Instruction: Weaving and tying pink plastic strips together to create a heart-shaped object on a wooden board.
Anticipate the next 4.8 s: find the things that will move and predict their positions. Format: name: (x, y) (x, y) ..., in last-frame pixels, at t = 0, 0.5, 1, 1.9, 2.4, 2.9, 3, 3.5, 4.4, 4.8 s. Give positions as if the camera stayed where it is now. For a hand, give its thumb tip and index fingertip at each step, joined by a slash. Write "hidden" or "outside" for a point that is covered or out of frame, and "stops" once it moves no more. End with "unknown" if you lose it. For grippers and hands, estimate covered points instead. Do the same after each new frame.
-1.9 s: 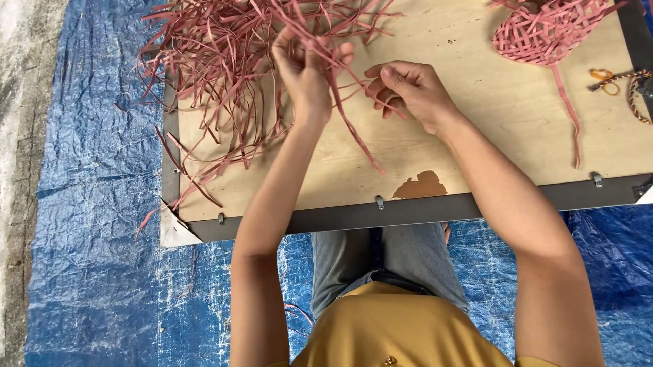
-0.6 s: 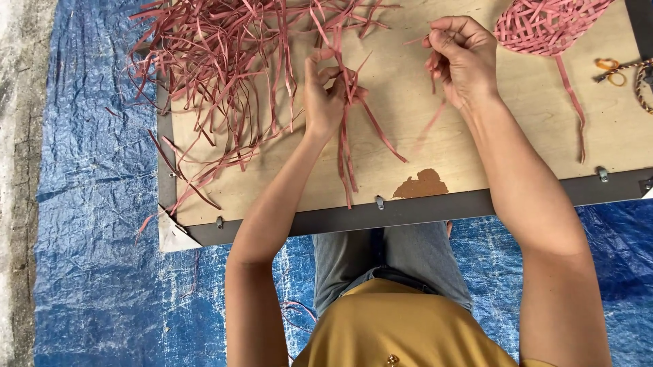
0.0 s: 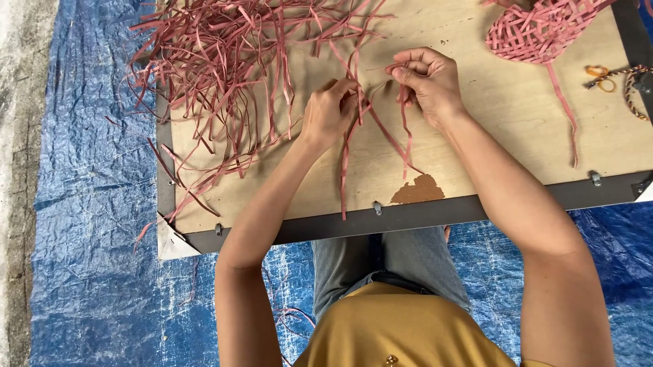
woven pink heart: (537, 30) (537, 30) (537, 30) (522, 16) (364, 83) (363, 90) (368, 85) (497, 7) (500, 39) (497, 41)
small bunch of pink strips: (353, 104) (352, 118) (353, 115) (345, 107) (334, 130) (336, 138) (337, 133) (342, 106) (343, 108) (348, 109)
left hand: (353, 97)/(358, 89) (385, 119)/(369, 114) (361, 112)/(362, 103) (343, 96)/(342, 86) (332, 91)/(331, 85) (337, 97)/(335, 89) (337, 97)/(335, 89) (341, 99)/(340, 90) (345, 101)/(344, 92) (346, 101)/(345, 93)
right hand: (392, 73)/(396, 60) (371, 85)/(376, 74) (387, 81)/(384, 61) (509, 70)/(517, 71) (375, 139)/(375, 132) (369, 141)/(369, 134) (377, 136)/(377, 128) (488, 63)/(492, 64) (529, 74)/(539, 65) (444, 87)/(448, 78)

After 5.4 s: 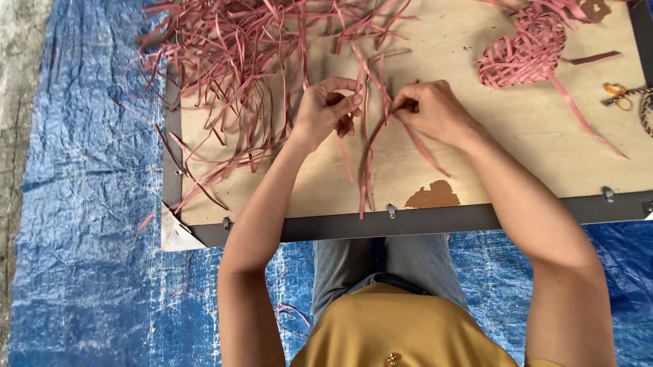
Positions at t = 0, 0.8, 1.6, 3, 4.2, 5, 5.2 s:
small bunch of pink strips: (359, 107) (362, 116) (382, 117) (363, 117) (361, 125) (372, 129) (373, 129)
long pink strip: (396, 112) (421, 94) stops
left hand: (361, 98)/(360, 91) (364, 114)/(367, 92) (380, 113)/(373, 96) (343, 79)/(344, 61) (339, 76)/(342, 66) (373, 99)/(371, 92) (371, 98)/(369, 88)
right hand: (399, 112)/(397, 107) (379, 129)/(395, 123) (380, 125)/(381, 118) (373, 143)/(375, 133) (368, 157)/(367, 144) (364, 133)/(365, 128) (367, 136)/(367, 133)

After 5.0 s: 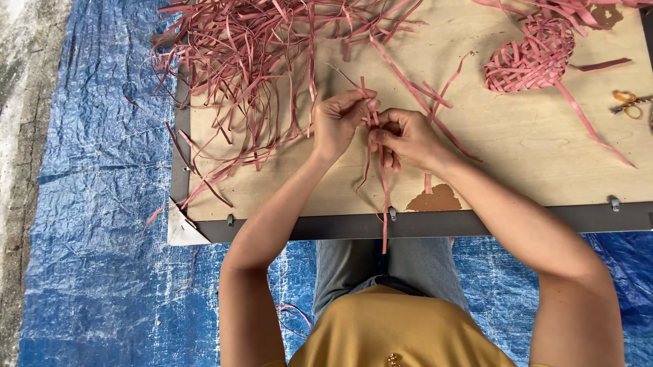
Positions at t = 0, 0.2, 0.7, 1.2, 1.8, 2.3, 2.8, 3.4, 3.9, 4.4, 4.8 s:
small bunch of pink strips: (374, 131) (375, 131) (375, 130) (376, 130) (384, 129) (401, 125) (393, 127) (387, 128) stops
short pink strip: (436, 95) (436, 95) (436, 95) (436, 95) (436, 95) hidden hidden (432, 90) (433, 70) (432, 83) (417, 125)
left hand: (376, 102)/(374, 94) (374, 100)/(372, 90) (371, 96)/(368, 94) (372, 96)/(369, 93) (380, 102)/(380, 95) (400, 138)/(402, 137) (399, 145)/(400, 142) (394, 133)/(395, 128) (393, 132)/(394, 128) (393, 132)/(395, 128) (393, 128)/(398, 123)
right hand: (366, 134)/(367, 130) (369, 137)/(369, 134) (371, 131)/(369, 133) (370, 138)/(370, 134) (378, 121)/(384, 123) (396, 98)/(395, 96) (390, 106)/(387, 95) (430, 94)/(437, 77) (442, 90)/(444, 87) (437, 93)/(431, 85) (405, 108)/(404, 98)

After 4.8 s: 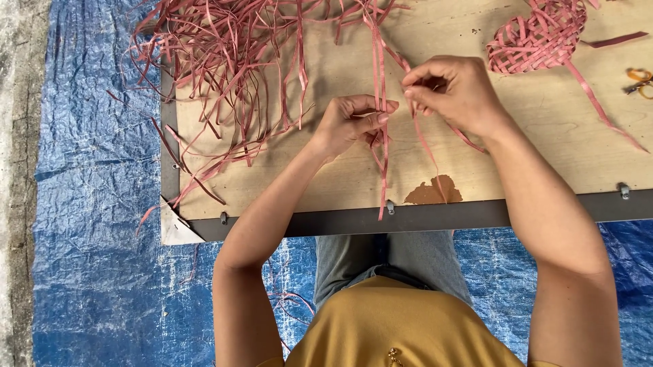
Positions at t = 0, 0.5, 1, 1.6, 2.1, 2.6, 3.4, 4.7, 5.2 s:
small bunch of pink strips: (382, 117) (382, 113) (373, 100) (378, 107) (364, 97) (366, 99) (378, 107) (364, 100) (369, 108)
long pink strip: (403, 63) (403, 63) (403, 63) (403, 63) (403, 63) (403, 63) (403, 63) (421, 93) (442, 68)
short pink strip: (414, 114) (393, 126) (425, 126) (397, 112) (390, 104) (449, 1) (447, 31) stops
left hand: (389, 118)/(394, 112) (383, 108)/(388, 100) (375, 97)/(378, 90) (385, 109)/(390, 108) (368, 90)/(373, 88) (372, 104)/(379, 102) (382, 106)/(383, 102) (369, 103)/(368, 94) (376, 113)/(375, 106)
right hand: (402, 96)/(400, 85) (391, 117)/(386, 92) (410, 98)/(403, 65) (409, 103)/(411, 81) (401, 119)/(408, 113) (439, 22)/(452, 24) (383, 105)/(382, 97) (405, 82)/(413, 68) (424, 42)/(429, 30)

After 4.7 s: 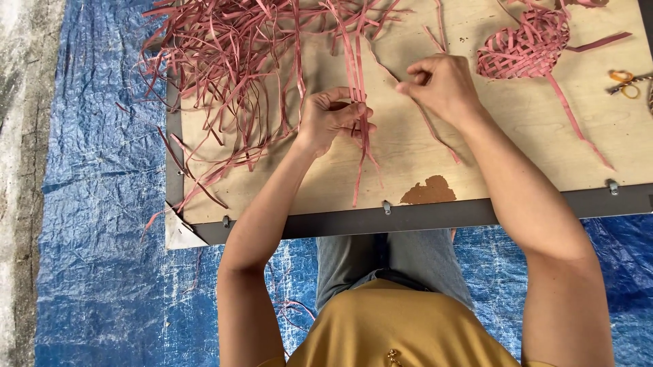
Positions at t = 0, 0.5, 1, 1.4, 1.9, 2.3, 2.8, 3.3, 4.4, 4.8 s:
small bunch of pink strips: (360, 105) (365, 112) (374, 118) (373, 116) (372, 114) (371, 114) (371, 114) (373, 118) (369, 111) (361, 106)
long pink strip: (410, 94) (423, 67) (408, 71) (374, 92) (363, 106) (351, 104) (354, 101) (357, 109) (353, 104) (340, 99)
left hand: (365, 108)/(364, 100) (371, 117)/(371, 110) (378, 124)/(382, 111) (379, 124)/(380, 115) (377, 112)/(378, 109) (376, 111)/(380, 112) (377, 113)/(379, 113) (376, 127)/(380, 123) (375, 116)/(376, 116) (368, 103)/(368, 104)
right hand: (398, 89)/(407, 75) (414, 49)/(418, 38) (401, 67)/(400, 52) (385, 98)/(381, 93) (386, 109)/(381, 108) (374, 104)/(377, 100) (372, 97)/(382, 102) (369, 108)/(376, 100) (373, 112)/(380, 95) (386, 105)/(386, 95)

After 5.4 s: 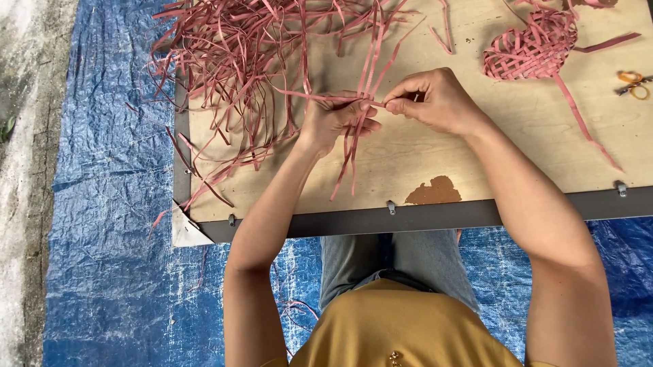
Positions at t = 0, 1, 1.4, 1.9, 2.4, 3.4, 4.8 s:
small bunch of pink strips: (363, 104) (268, 63) (277, 65) (316, 78) (341, 94) (354, 98) (352, 99)
long pink strip: (352, 99) (307, 52) (311, 56) (338, 76) (363, 95) (379, 88) (341, 96)
thin pink strip: hidden hidden hidden hidden hidden (413, 184) (425, 154)
left hand: (369, 101)/(371, 100) (266, 61)/(271, 60) (288, 67)/(291, 63) (320, 80)/(326, 78) (345, 91)/(349, 90) (352, 91)/(351, 93) (357, 97)/(351, 82)
right hand: (387, 105)/(384, 101) (444, 1)/outside outside outside (440, 9)/(422, 1) (358, 116)/(358, 112) (356, 64)/(348, 55)

